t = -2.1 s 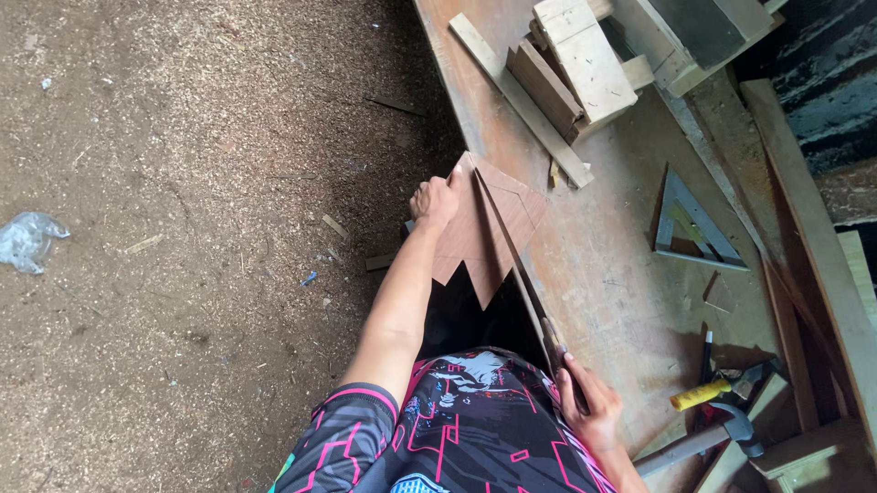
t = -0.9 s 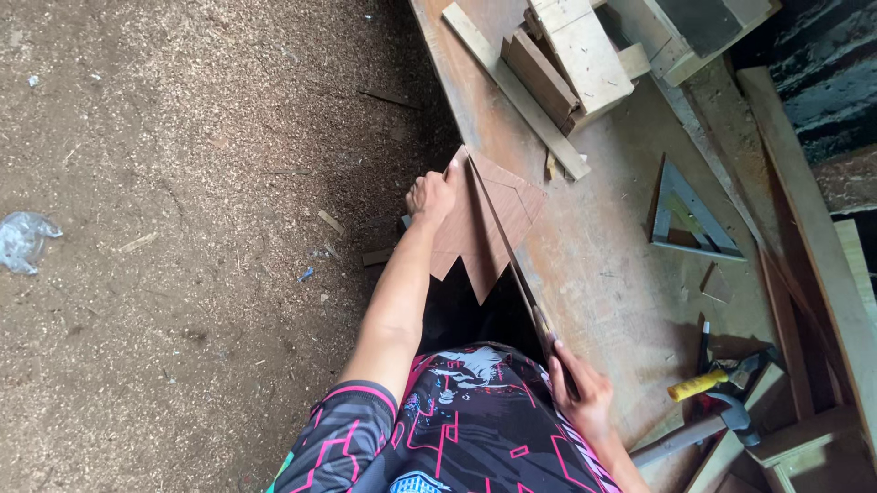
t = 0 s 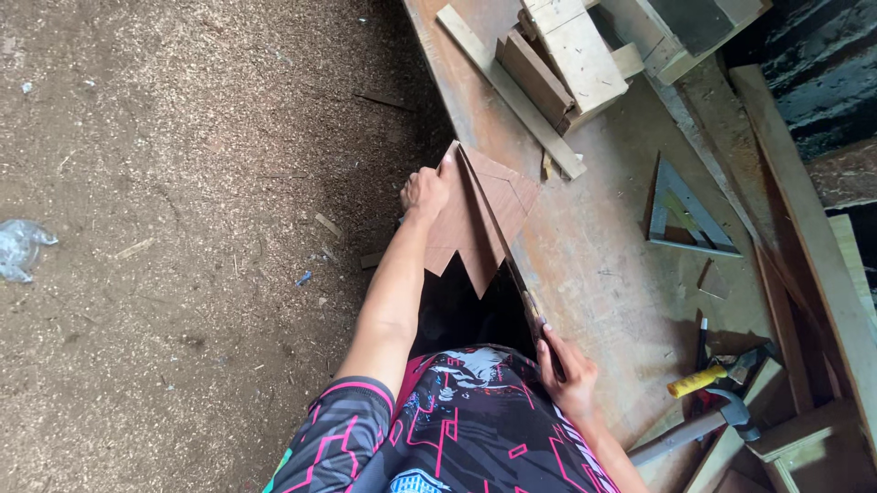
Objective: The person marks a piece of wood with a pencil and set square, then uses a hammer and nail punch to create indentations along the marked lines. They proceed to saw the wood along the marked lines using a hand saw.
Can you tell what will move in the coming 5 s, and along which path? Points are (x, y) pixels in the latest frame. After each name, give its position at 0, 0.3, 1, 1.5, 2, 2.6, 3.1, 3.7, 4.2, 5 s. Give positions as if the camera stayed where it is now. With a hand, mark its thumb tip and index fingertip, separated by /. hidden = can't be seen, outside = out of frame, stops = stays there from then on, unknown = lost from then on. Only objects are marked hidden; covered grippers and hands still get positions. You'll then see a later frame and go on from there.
hand saw with wooden handle: (513, 262) (494, 222) (461, 147) (486, 201) (466, 159) (487, 201) (465, 148) (498, 216) (461, 144) (467, 152)
left hand: (448, 155)/(436, 181) (451, 159)/(439, 183) (451, 163)/(437, 185) (453, 167)/(448, 183) stops
right hand: (542, 344)/(546, 327) (521, 299)/(526, 282) (483, 200)/(487, 187) (515, 267)/(519, 253) (490, 213)/(491, 202) (521, 266)/(524, 251) (492, 193)/(492, 187) (540, 286)/(540, 275) (492, 187)/(489, 178) (496, 201)/(493, 194)

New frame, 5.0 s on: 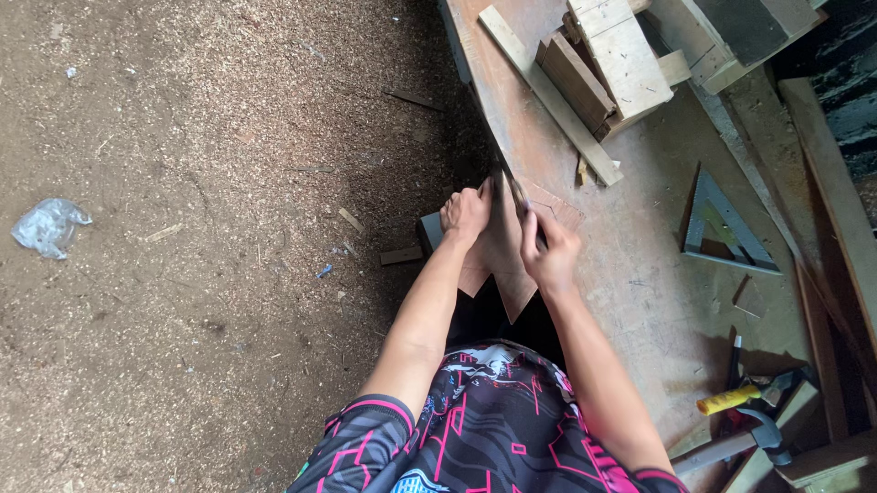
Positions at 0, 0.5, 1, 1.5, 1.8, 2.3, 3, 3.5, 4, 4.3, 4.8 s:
hand saw with wooden handle: (503, 162) (529, 215) (512, 174) (534, 221) (540, 224) (514, 188) (504, 165) (557, 244) (505, 165) (534, 214) (508, 174)
right hand: (530, 212)/(528, 205) (563, 278)/(563, 265) (543, 221)/(540, 217) (576, 288)/(572, 277) (583, 288)/(579, 279) (533, 227)/(531, 223) (527, 209)/(524, 202) (606, 303)/(605, 292) (526, 208)/(525, 200) (567, 267)/(564, 259) (533, 217)/(530, 209)

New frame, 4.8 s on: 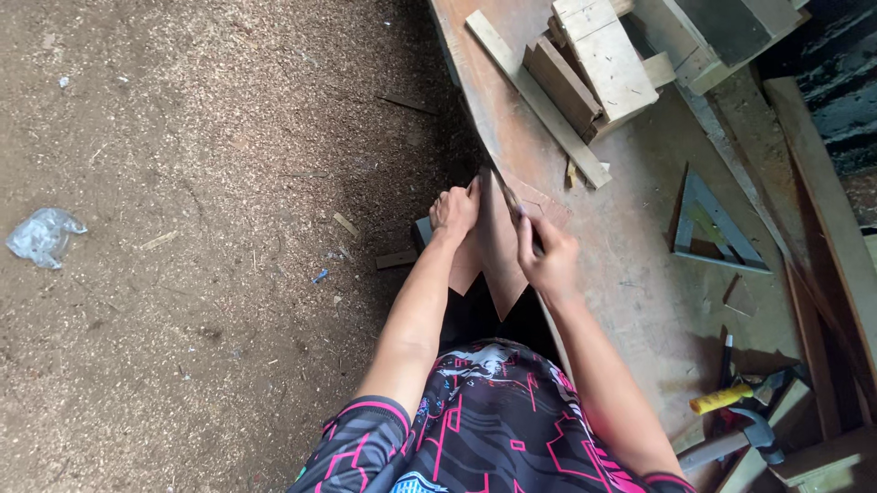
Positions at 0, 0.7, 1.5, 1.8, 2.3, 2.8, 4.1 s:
hand saw with wooden handle: (499, 175) (522, 216) (535, 229) (496, 170) (528, 222) (495, 165) (518, 202)
right hand: (524, 218)/(522, 210) (558, 260)/(554, 251) (577, 283)/(576, 274) (521, 212)/(519, 205) (560, 270)/(557, 257) (516, 212)/(516, 203) (542, 247)/(541, 234)

